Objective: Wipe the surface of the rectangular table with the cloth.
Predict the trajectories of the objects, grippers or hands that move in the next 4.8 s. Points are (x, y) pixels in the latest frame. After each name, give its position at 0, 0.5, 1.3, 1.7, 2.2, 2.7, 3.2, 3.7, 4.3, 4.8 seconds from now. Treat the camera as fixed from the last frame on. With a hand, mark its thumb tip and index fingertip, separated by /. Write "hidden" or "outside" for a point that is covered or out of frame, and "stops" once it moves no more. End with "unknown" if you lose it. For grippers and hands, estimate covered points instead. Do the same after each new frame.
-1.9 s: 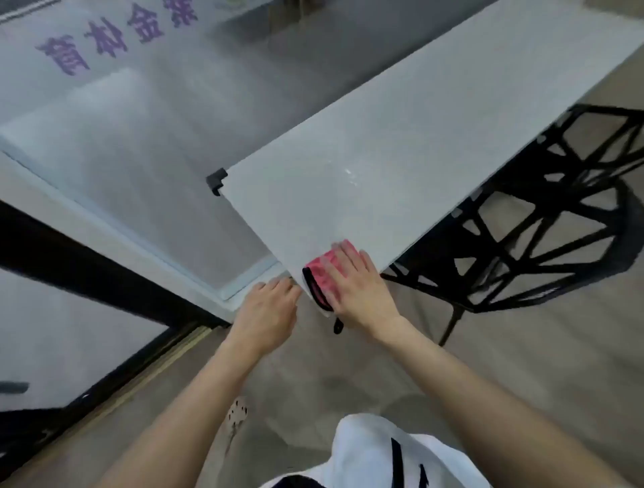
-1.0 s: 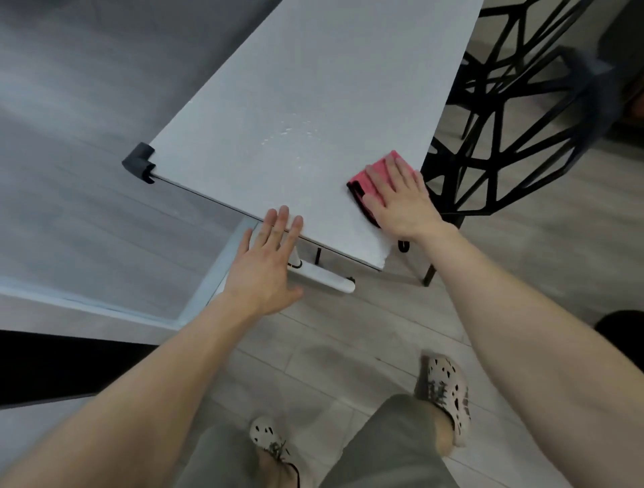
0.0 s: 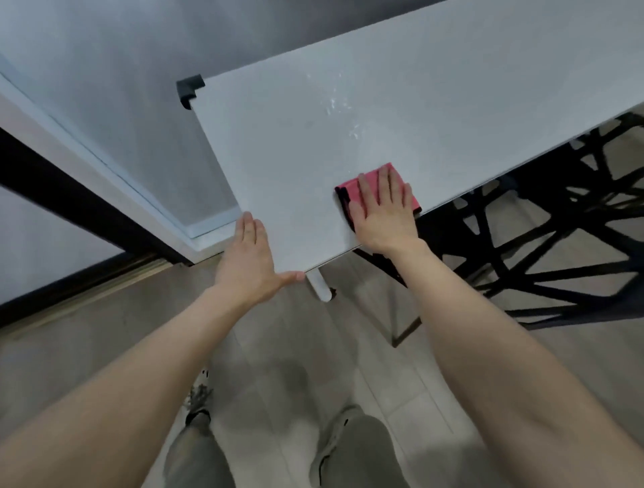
pink cloth with black trim: (377, 196) (344, 215) (342, 179) (322, 217) (265, 175) (239, 151) (276, 164) (225, 100) (233, 91) (241, 91)
left hand: (307, 270)/(252, 216) (311, 266)/(258, 214) (369, 225)/(297, 229) (336, 236)/(247, 243) (310, 247)/(261, 266) (309, 251)/(279, 275) (302, 190)/(215, 165) (313, 193)/(226, 165) (313, 196)/(226, 169) (237, 141)/(224, 145)
right hand: (355, 198)/(366, 172) (329, 232)/(314, 202) (342, 202)/(314, 182) (330, 237)/(293, 231) (263, 192)/(230, 185) (229, 167)/(207, 161) (278, 176)/(246, 177) (217, 110)/(199, 104) (220, 102)/(206, 85) (221, 96)/(216, 78)

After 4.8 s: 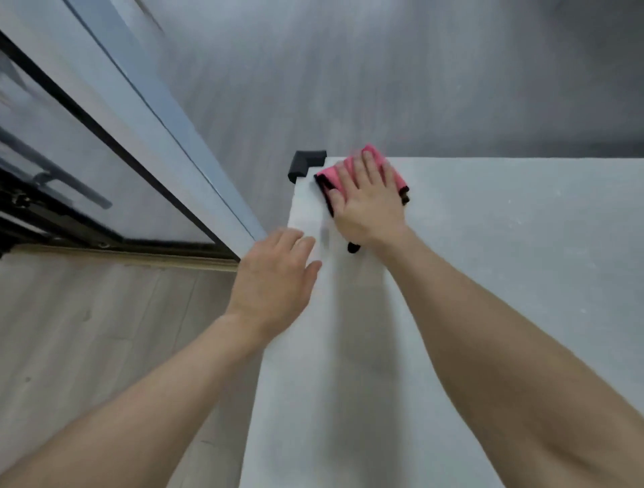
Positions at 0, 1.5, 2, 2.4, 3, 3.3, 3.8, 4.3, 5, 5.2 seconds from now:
pink cloth with black trim: (362, 185) (488, 402) (466, 443) (430, 433) (604, 445) (522, 331) (540, 261) (441, 240) (483, 189) (520, 180)
left hand: (314, 259)/(302, 249) (327, 258)/(327, 249) (346, 349)/(356, 322) (347, 354)/(357, 323) (338, 349)/(357, 328) (364, 263)/(370, 257) (364, 218)/(375, 210) (357, 220)/(372, 210) (383, 229)/(387, 207) (383, 229)/(386, 207)
right hand: (334, 186)/(343, 159) (452, 389)/(499, 356) (419, 421)/(469, 386) (390, 427)/(432, 388) (555, 403)/(631, 394) (486, 323)/(522, 286) (494, 242)/(529, 225) (418, 250)/(424, 211) (462, 197)/(458, 168) (480, 178)/(499, 152)

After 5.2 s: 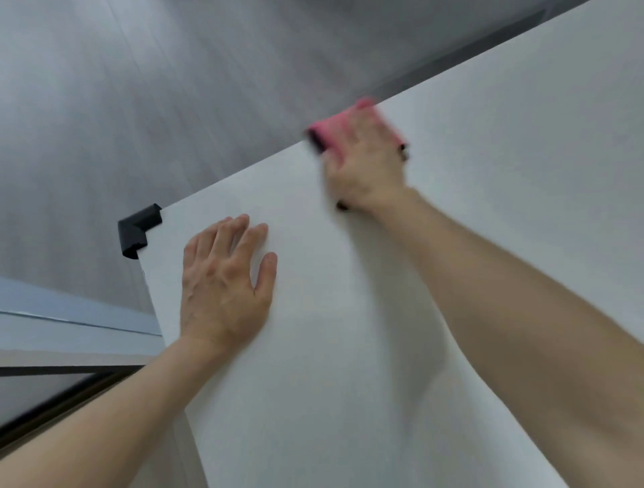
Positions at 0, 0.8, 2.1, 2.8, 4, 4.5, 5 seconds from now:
pink cloth with black trim: (357, 139) (322, 316) (641, 331) (572, 445) (609, 359) (622, 229) (621, 156)
left hand: (267, 252)/(258, 228) (241, 254)/(246, 242) (384, 391)/(354, 365) (406, 395)/(389, 363) (488, 310)/(472, 283) (489, 316)/(475, 285) (491, 259)/(459, 262)
right hand: (325, 153)/(327, 123) (316, 355)/(281, 311) (605, 338)/(590, 273) (544, 485)/(510, 400) (601, 414)/(543, 352) (600, 256)/(558, 209) (594, 157)/(571, 123)

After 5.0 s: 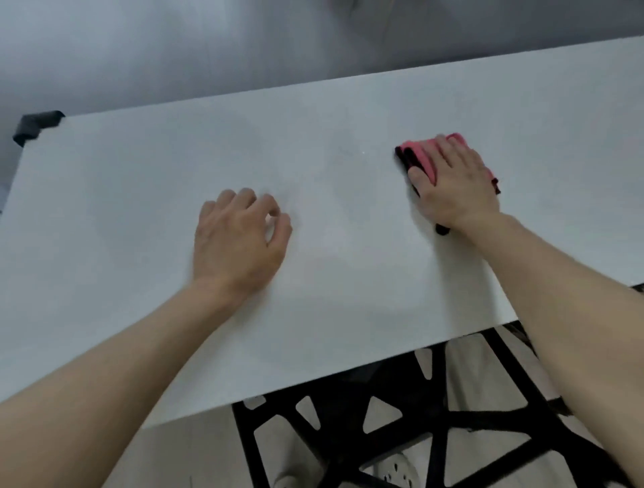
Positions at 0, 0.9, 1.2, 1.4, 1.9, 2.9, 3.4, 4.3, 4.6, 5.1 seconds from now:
pink cloth with black trim: (445, 173) (369, 122) (375, 92) (295, 163) (339, 101) (353, 146) (400, 239) (545, 251) (558, 232) (502, 226)
left hand: (278, 213)/(269, 217) (265, 193)/(259, 179) (266, 192)/(252, 172) (264, 192)/(255, 178) (263, 197)/(253, 182) (265, 197)/(253, 181) (267, 196)/(255, 181) (401, 213)/(402, 200) (401, 196)/(374, 180) (416, 208)/(398, 186)
right hand: (412, 164)/(419, 138) (340, 129)/(342, 102) (354, 99)/(343, 77) (288, 180)/(260, 156) (317, 101)/(314, 84) (325, 166)/(311, 138) (371, 265)/(353, 223) (505, 262)/(487, 219) (517, 220)/(520, 187) (483, 241)/(451, 211)

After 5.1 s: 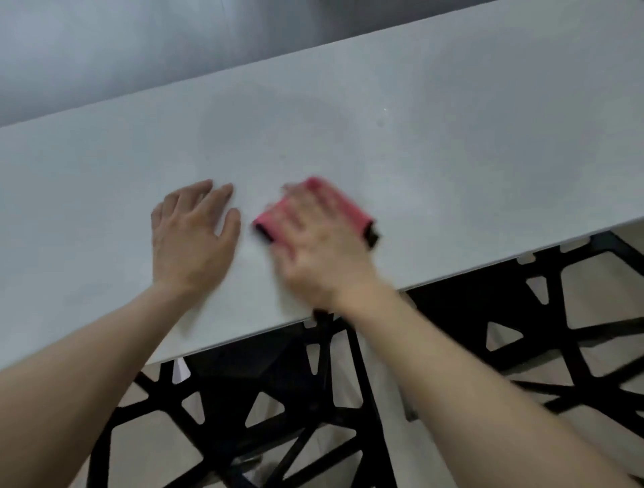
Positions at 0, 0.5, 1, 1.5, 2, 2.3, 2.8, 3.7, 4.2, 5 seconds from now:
pink cloth with black trim: (314, 223) (291, 253) (292, 251) (361, 151) (348, 139) (377, 116) (331, 120) (281, 108) (374, 65) (287, 80)
left hand: (231, 209)/(225, 187) (229, 209)/(226, 187) (219, 211)/(226, 188) (208, 213)/(223, 188) (245, 188)/(215, 124) (247, 185)/(217, 125) (217, 192)/(221, 124) (212, 199)/(222, 117) (230, 201)/(220, 116) (230, 200)/(221, 115)
right hand: (274, 242)/(267, 210) (253, 278)/(243, 236) (275, 281)/(241, 246) (328, 160)/(324, 127) (308, 140)/(316, 113) (346, 119)/(347, 92) (295, 114)/(311, 86) (256, 122)/(250, 96) (344, 61)/(361, 45) (260, 88)/(257, 67)

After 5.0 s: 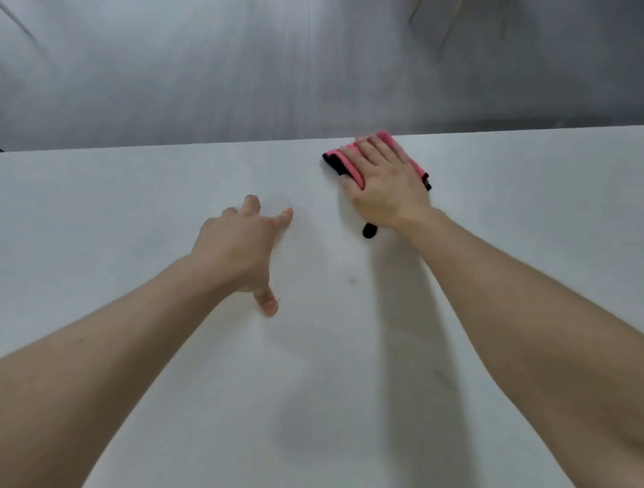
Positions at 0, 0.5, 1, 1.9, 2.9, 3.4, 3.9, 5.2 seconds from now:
pink cloth with black trim: (375, 169) (425, 314) (434, 402) (630, 486) (581, 371) (538, 362) (523, 389) (538, 225)
left hand: (280, 315)/(293, 201) (282, 313)/(267, 244) (131, 392)/(143, 388) (332, 412)/(354, 400) (458, 383)/(438, 336) (456, 384)/(437, 337) (456, 384)/(437, 337) (423, 210)/(428, 189)
right hand: (343, 174)/(345, 143) (386, 327)/(383, 272) (384, 379)/(421, 331) (584, 472)/(598, 400) (538, 395)/(540, 321) (503, 394)/(493, 322) (512, 447)/(471, 354) (523, 236)/(501, 201)

